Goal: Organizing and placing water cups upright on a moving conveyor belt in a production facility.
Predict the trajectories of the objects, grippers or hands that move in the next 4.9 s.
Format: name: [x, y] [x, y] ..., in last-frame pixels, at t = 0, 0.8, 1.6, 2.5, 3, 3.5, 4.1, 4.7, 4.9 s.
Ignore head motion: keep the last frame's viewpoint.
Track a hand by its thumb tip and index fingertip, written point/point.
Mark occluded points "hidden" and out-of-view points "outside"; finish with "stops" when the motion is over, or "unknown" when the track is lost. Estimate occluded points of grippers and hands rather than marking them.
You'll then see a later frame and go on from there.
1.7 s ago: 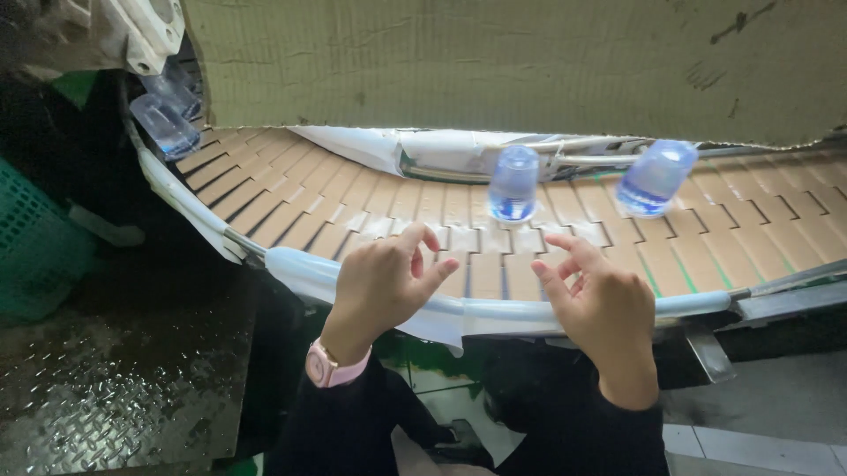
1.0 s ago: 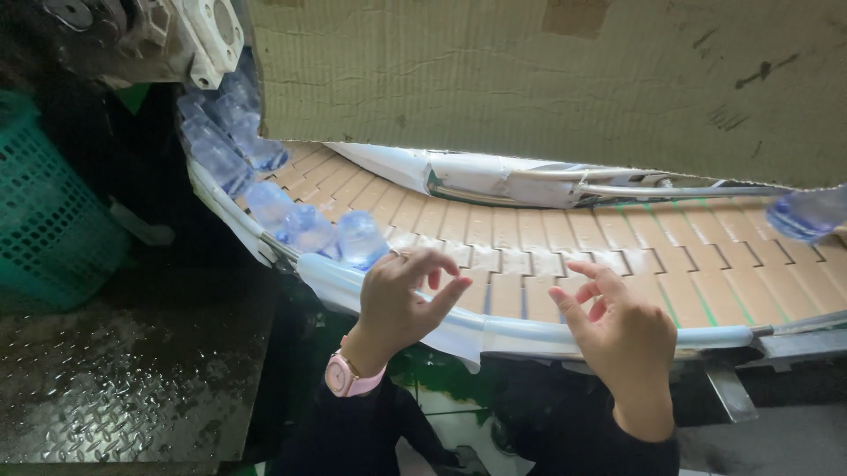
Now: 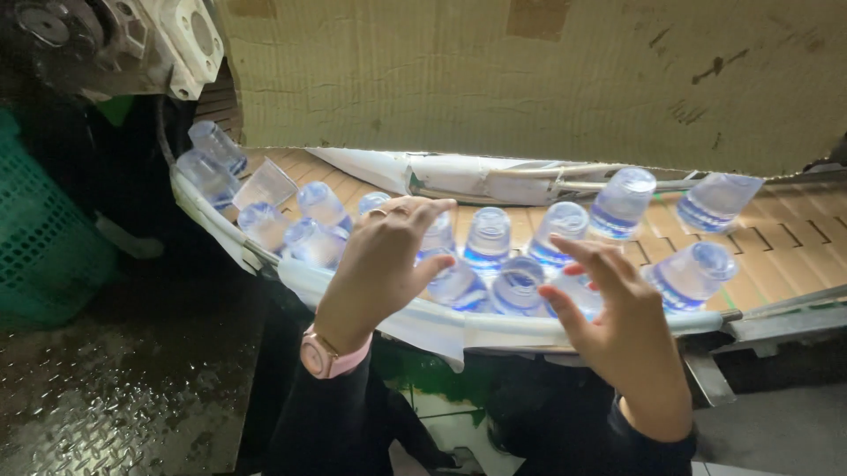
clear water cup with blue lid: hidden [558, 229] [691, 205] hidden hidden hidden hidden hidden hidden
clear water cup with blue lid: hidden [531, 280] [535, 241] [770, 202] hidden hidden hidden hidden hidden
clear water cup with blue lid: hidden hidden hidden [340, 240] [539, 284] [694, 195] hidden hidden hidden
clear water cup with blue lid: hidden hidden hidden hidden hidden hidden [466, 274] [608, 263] [523, 228]
clear water cup with blue lid: hidden hidden hidden hidden hidden hidden hidden [530, 275] [459, 229]
left hand: [449, 262]/[449, 203] [555, 282]/[537, 253] [439, 230]/[449, 210] [532, 222]/[519, 180] [480, 254]/[481, 203] [458, 261]/[461, 208] [448, 279]/[445, 223] [552, 275]/[556, 254] [470, 241]/[483, 204]
right hand: [539, 295]/[551, 240] [547, 248]/[557, 201] [539, 272]/[520, 194] [632, 224]/[642, 187] [531, 292]/[535, 246] [702, 199]/[732, 173] [544, 311]/[525, 239] [620, 277]/[612, 233] [536, 238]/[526, 192]

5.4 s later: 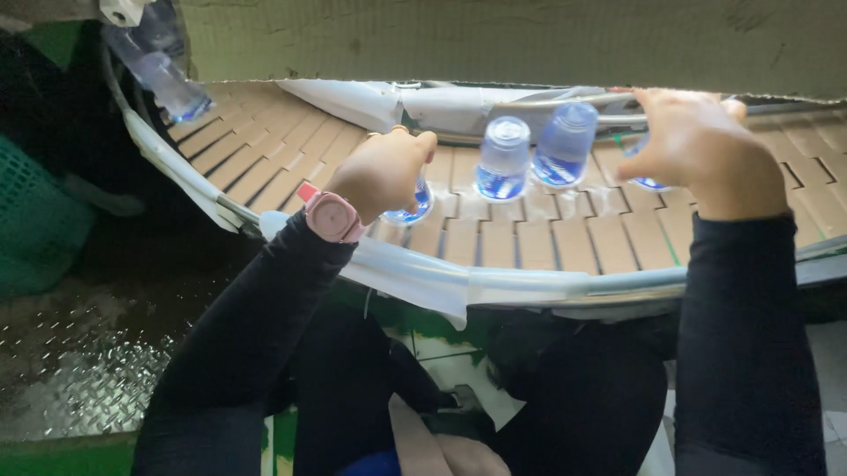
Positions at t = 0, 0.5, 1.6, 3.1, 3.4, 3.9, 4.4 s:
clear water cup with blue lid: [408, 198] [530, 148] hidden hidden hidden hidden hidden
clear water cup with blue lid: hidden hidden hidden [513, 246] [510, 233] [464, 215] [514, 150]
clear water cup with blue lid: hidden hidden hidden [537, 188] [539, 188] [511, 202] [582, 182]
left hand: [410, 197]/[425, 163] [468, 196]/[470, 117] [479, 192]/[476, 140] [475, 261]/[491, 162] [480, 263]/[503, 171] [459, 233]/[472, 182] [494, 182]/[494, 89]
right hand: [618, 171]/[610, 101] [585, 144]/[582, 87] [569, 221]/[567, 180] [505, 268]/[523, 174] [496, 225]/[522, 183] [542, 222]/[518, 182] [585, 203]/[589, 155]

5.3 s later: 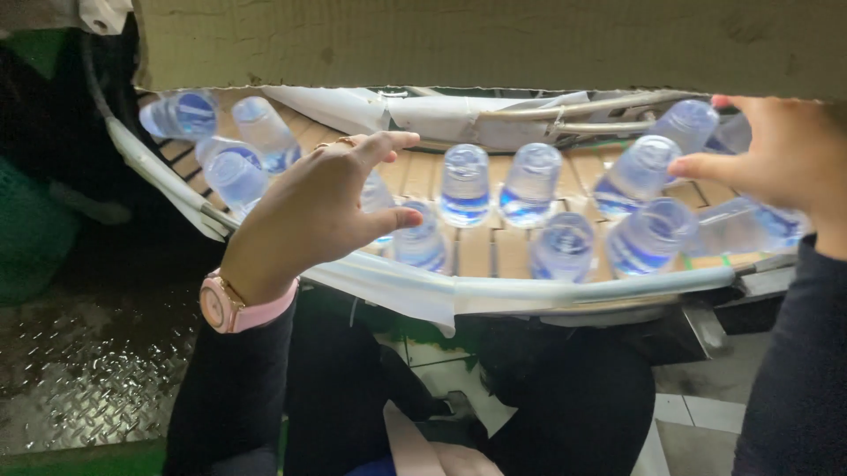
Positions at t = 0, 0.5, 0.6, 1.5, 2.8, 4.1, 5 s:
clear water cup with blue lid: hidden [356, 222] [400, 229] [452, 170] hidden hidden hidden
clear water cup with blue lid: hidden [382, 176] [382, 176] [529, 222] hidden hidden hidden
left hand: [420, 227]/[414, 140] [399, 232]/[386, 166] [407, 255]/[400, 202] [440, 199]/[430, 167] [443, 164]/[434, 137] [429, 252]/[408, 178] [402, 173]/[383, 138]
right hand: [674, 171]/[702, 110] [504, 246]/[487, 187] [471, 220]/[457, 179] [541, 267]/[546, 215] [605, 189]/[647, 116] [496, 281]/[490, 199] [460, 205]/[456, 155]

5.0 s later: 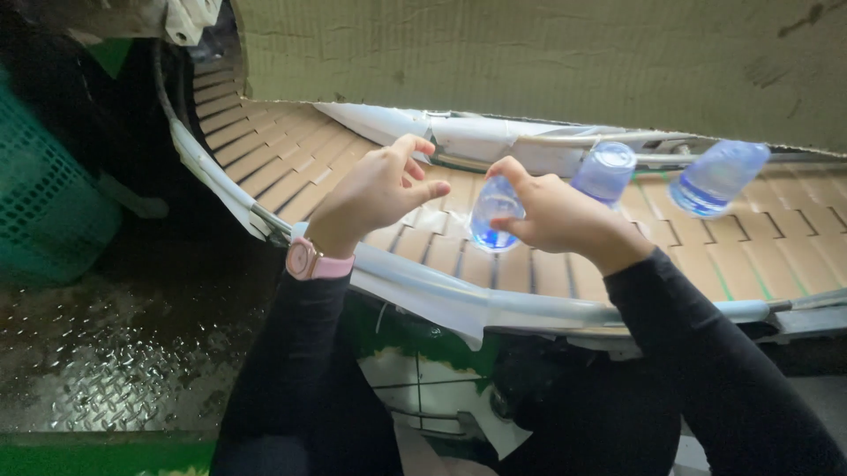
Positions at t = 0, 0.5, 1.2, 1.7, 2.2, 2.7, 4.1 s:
clear water cup with blue lid: [496, 214] [657, 182] hidden hidden hidden hidden hidden
clear water cup with blue lid: hidden [181, 141] [425, 236] [726, 188] hidden hidden hidden
clear water cup with blue lid: hidden hidden [379, 207] [628, 195] hidden hidden hidden
clear water cup with blue lid: hidden hidden hidden hidden hidden [552, 272] [774, 184]
clear water cup with blue lid: hidden hidden hidden hidden hidden [454, 257] [451, 176]
left hand: [448, 191]/[430, 158] [407, 215]/[400, 186] [367, 212]/[395, 174] [504, 235]/[517, 195] [583, 234]/[582, 178] [469, 277]/[474, 218] [462, 200]/[489, 184]
right hand: [496, 225]/[494, 179] [525, 203]/[523, 146] [428, 236]/[397, 188] [558, 272]/[532, 230] [722, 208]/[706, 154] [523, 276]/[511, 235] [578, 246]/[575, 217]

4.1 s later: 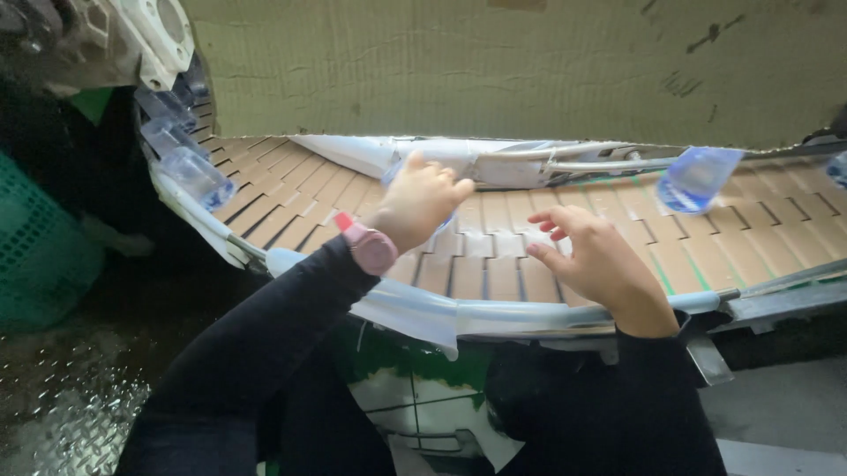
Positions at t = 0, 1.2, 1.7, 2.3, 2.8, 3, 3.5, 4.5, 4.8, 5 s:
clear water cup with blue lid: [199, 178] [567, 188] [771, 146] hidden hidden hidden hidden hidden hidden hidden
clear water cup with blue lid: hidden [495, 192] [676, 159] hidden hidden hidden hidden hidden hidden hidden
clear water cup with blue lid: hidden hidden hidden [516, 246] [620, 191] [662, 196] hidden hidden hidden hidden
clear water cup with blue lid: hidden hidden hidden [453, 215] [432, 205] [420, 208] [573, 173] hidden hidden hidden
clear water cup with blue lid: hidden hidden hidden [421, 261] [421, 261] [421, 261] [520, 265] [546, 215] [657, 175] hidden
clear water cup with blue lid: hidden hidden hidden [349, 230] [349, 230] [349, 230] [449, 256] hidden hidden hidden
left hand: [430, 214]/[453, 197] [500, 203]/[516, 165] [474, 189]/[476, 168] [481, 256]/[483, 197] [449, 228]/[432, 185] [409, 192]/[425, 176] [477, 253]/[472, 218] [405, 225]/[410, 189] [362, 211]/[361, 182] [369, 218]/[366, 187]
right hand: [533, 249]/[530, 222] [564, 186]/[567, 148] [491, 274]/[470, 218] [564, 243]/[545, 213] [577, 236]/[554, 225] [616, 218]/[607, 218] [537, 291]/[541, 249] [552, 222]/[527, 195] [556, 237]/[535, 182] [501, 279]/[476, 225]

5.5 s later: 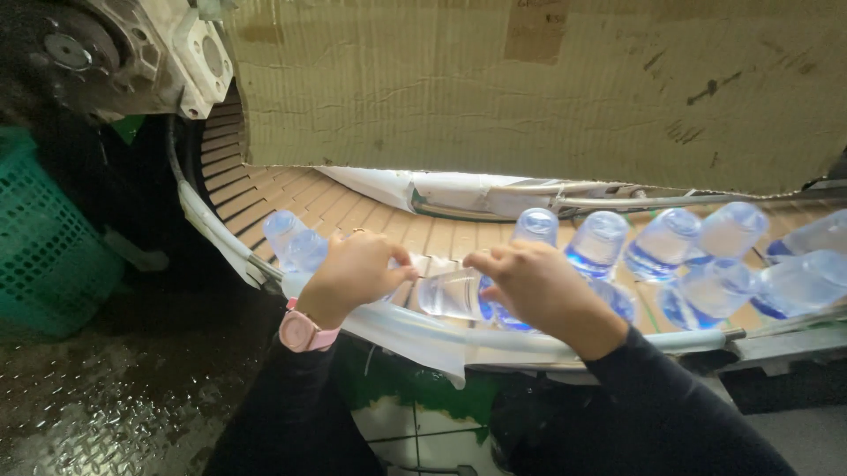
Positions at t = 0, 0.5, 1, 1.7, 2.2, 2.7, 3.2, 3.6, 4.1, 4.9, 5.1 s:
clear water cup with blue lid: [454, 294] [535, 287] [544, 265] [497, 240] [608, 214] [608, 214] hidden hidden hidden hidden hidden
clear water cup with blue lid: [394, 280] [446, 244] [517, 227] [517, 227] hidden hidden hidden hidden hidden hidden hidden
clear water cup with blue lid: hidden [410, 285] [460, 297] [455, 282] [477, 233] [477, 233] hidden hidden hidden hidden hidden
clear water cup with blue lid: hidden hidden hidden hidden hidden [574, 233] [763, 221] hidden hidden hidden hidden
clear water cup with blue lid: hidden hidden hidden hidden hidden [492, 243] [613, 217] hidden hidden hidden hidden
clear water cup with blue lid: hidden hidden hidden hidden hidden hidden hidden [497, 299] [558, 292] [621, 229] [621, 229]
clear water cup with blue lid: hidden hidden hidden hidden hidden hidden hidden [415, 283] [485, 270] [518, 263] [552, 236]
clear water cup with blue lid: hidden hidden hidden hidden hidden hidden hidden hidden [468, 313] [440, 256] [418, 229]
left hand: [412, 278]/[407, 276] [460, 266]/[448, 224] [467, 286]/[451, 249] [438, 304]/[449, 251] [444, 271]/[460, 206] [494, 260]/[516, 210] [423, 273]/[415, 207] [438, 299]/[412, 256] [504, 304]/[469, 257] [433, 271]/[443, 224] [421, 247]/[417, 203]
right hand: [484, 295]/[468, 259] [532, 308]/[533, 231] [545, 288]/[540, 239] [506, 265]/[516, 204] [510, 260]/[495, 208] [580, 238]/[558, 202] [533, 303]/[515, 244] [480, 288]/[472, 267] [528, 246]/[524, 250] [537, 281]/[507, 235] [562, 237]/[555, 191]

